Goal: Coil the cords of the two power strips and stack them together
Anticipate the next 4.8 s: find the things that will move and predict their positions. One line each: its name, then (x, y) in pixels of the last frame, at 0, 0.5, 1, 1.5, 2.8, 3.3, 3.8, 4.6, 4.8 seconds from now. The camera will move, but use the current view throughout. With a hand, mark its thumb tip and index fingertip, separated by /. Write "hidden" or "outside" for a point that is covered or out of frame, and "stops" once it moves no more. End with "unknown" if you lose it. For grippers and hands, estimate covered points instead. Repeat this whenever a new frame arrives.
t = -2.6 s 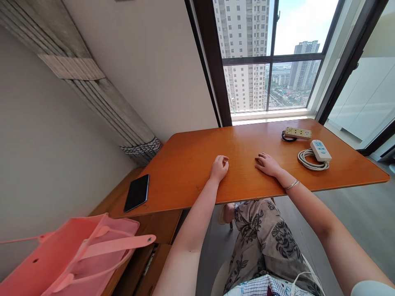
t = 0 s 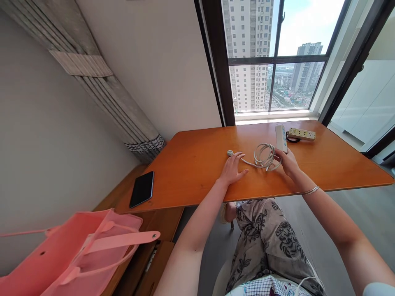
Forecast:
white power strip with white cord: (281, 139) (266, 144) (354, 147) (389, 166) (372, 146) (355, 150) (345, 151) (341, 152) (341, 152)
left hand: (248, 170)/(245, 155) (240, 160)/(240, 162) (208, 150)/(210, 153) (175, 141)/(178, 142) (225, 147)/(223, 147) (189, 149)/(187, 156) (201, 154)/(198, 152) (241, 165)/(242, 162) (240, 165)/(242, 162)
right hand: (273, 149)/(276, 148) (266, 157)/(266, 154) (334, 146)/(337, 153) (369, 146)/(365, 152) (358, 145)/(355, 151) (340, 151)/(346, 154) (331, 154)/(345, 153) (289, 147)/(291, 141) (287, 145)/(290, 139)

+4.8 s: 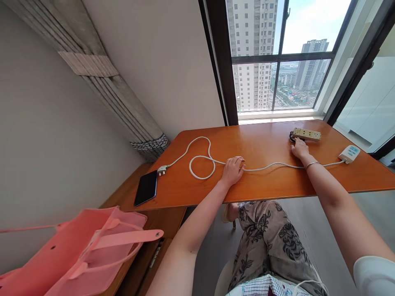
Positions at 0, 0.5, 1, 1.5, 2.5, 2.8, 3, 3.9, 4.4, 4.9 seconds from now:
cream power strip with black cord: (307, 134) (306, 138) (299, 148) (285, 154) (292, 152) (335, 149) (368, 156) (374, 163) stops
left hand: (243, 165)/(245, 162) (243, 165)/(245, 162) (243, 166)/(245, 161) (242, 170)/(246, 160) (232, 157)/(234, 160) (182, 139)/(188, 146) (184, 140)/(183, 146) (201, 138)/(200, 142) (199, 152)/(196, 152) (210, 154)/(212, 145)
right hand: (291, 145)/(294, 139) (292, 146)/(296, 145) (282, 141)/(281, 140) (264, 159)/(259, 160) (290, 158)/(288, 145) (331, 153)/(335, 143) (361, 160)/(369, 151) (352, 157)/(347, 152) (308, 168)/(302, 159) (307, 167)/(302, 159)

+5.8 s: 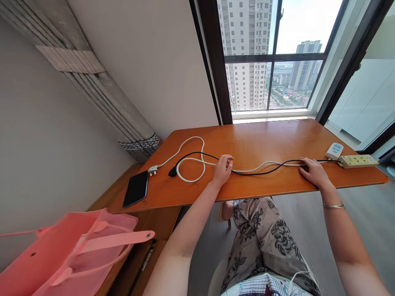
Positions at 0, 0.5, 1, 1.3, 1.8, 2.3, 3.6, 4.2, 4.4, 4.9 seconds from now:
white power strip with white cord: (335, 151) (335, 151) (335, 151) (335, 151) (335, 151) (335, 151) (323, 150) (288, 158) (281, 157) (276, 161)
cream power strip with black cord: (359, 161) (359, 161) (359, 161) (359, 161) (359, 161) (359, 161) (349, 165) (305, 168) (302, 167) (298, 167)
left hand: (230, 161)/(233, 160) (230, 161)/(232, 161) (231, 161)/(233, 161) (231, 162)/(233, 162) (231, 163)/(234, 162) (241, 174)/(242, 171) (228, 157)/(230, 154) (236, 153)/(231, 147) (248, 165)/(247, 153) (268, 159)/(264, 148)
right hand: (300, 167)/(297, 159) (300, 167)/(298, 160) (300, 167)/(297, 160) (300, 167)/(297, 160) (300, 167)/(297, 160) (298, 168)/(297, 157) (271, 121)/(277, 128) outside/(288, 30) outside/(286, 10) outside

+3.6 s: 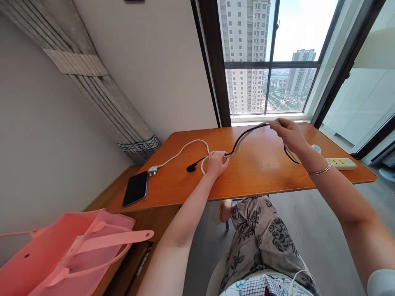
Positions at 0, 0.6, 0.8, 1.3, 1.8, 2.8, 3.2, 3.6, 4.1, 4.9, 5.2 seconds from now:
white power strip with white cord: (316, 150) (284, 158) (278, 157) (273, 161) (262, 157) (254, 157) (255, 156) (256, 157) (257, 158) hidden hidden
cream power strip with black cord: (339, 164) (300, 168) (298, 167) (294, 166) (276, 172) (268, 172) (268, 172) (272, 174) (278, 172) (284, 175) (277, 178)
left hand: (227, 158)/(229, 155) (235, 154)/(230, 148) (247, 165)/(245, 153) (265, 159)/(262, 148) (253, 147)/(252, 152) (248, 161)/(246, 160) (248, 161)/(248, 153) (229, 146)/(233, 153) (221, 155)/(224, 161) (273, 165)/(266, 143) (265, 158)/(259, 160)
right hand: (268, 123)/(274, 130) (289, 11)/(282, 45) (295, 1)/(281, 29) outside/(274, 20) (296, 41)/(302, 39) (320, 39)/(329, 56) (308, 29)/(308, 43) (301, 36)/(298, 49) (311, 21)/(306, 37) outside outside

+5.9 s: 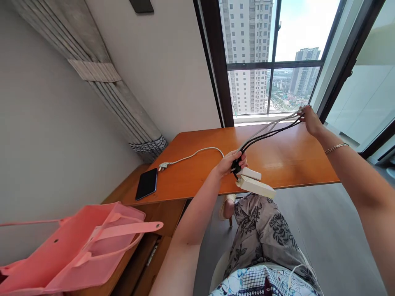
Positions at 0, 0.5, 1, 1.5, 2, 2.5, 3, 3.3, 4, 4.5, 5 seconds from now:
white power strip with white cord: (251, 173) (243, 177) (241, 181) (227, 177) (242, 167) (250, 183) (248, 183) (247, 183) (247, 184) (251, 187) (255, 192)
cream power strip with black cord: (256, 187) (236, 190) (227, 191) (209, 188) (235, 181) (239, 194) (236, 196) (236, 192) (237, 191) (240, 192) (243, 197)
left hand: (243, 153)/(241, 160) (240, 150)/(234, 157) (239, 152)/(233, 159) (212, 132)/(208, 146) (238, 144)/(244, 141) (245, 166)/(260, 154) (250, 170)/(246, 165) (246, 165)/(242, 162) (252, 155)/(251, 149) (256, 158)/(257, 148) (258, 160)/(256, 152)
right hand: (304, 107)/(291, 108) (288, 150)/(285, 140) (264, 165)/(260, 151) (284, 150)/(282, 147) (256, 171)/(253, 169) (237, 122)/(243, 121) (248, 129)/(244, 137) (252, 153)/(244, 134) (258, 149)/(254, 133) (257, 150)/(255, 134) (265, 162)/(256, 151)

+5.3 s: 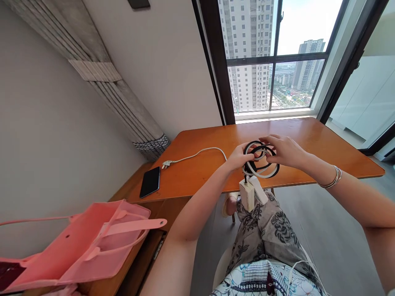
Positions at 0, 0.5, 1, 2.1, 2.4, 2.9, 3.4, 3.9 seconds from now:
white power strip with white cord: (259, 191) (257, 193) (264, 187) (280, 178) (277, 172) (276, 173) (262, 173) (259, 173)
cream power strip with black cord: (247, 195) (245, 197) (251, 197) (266, 190) (266, 187) (265, 184) (249, 184) (244, 180)
left hand: (258, 159)/(260, 148) (253, 166)/(256, 163) (256, 156)/(255, 147) (261, 146)/(255, 140) (259, 144)/(257, 133) (207, 161)/(206, 156) (230, 144)/(233, 145) (250, 175)/(251, 154)
right hand: (267, 156)/(257, 141) (263, 150)/(255, 149) (263, 149)/(260, 143) (268, 132)/(268, 139) (260, 126)/(263, 132) (269, 121)/(270, 128) (262, 114)/(261, 120) (258, 114)/(258, 125)

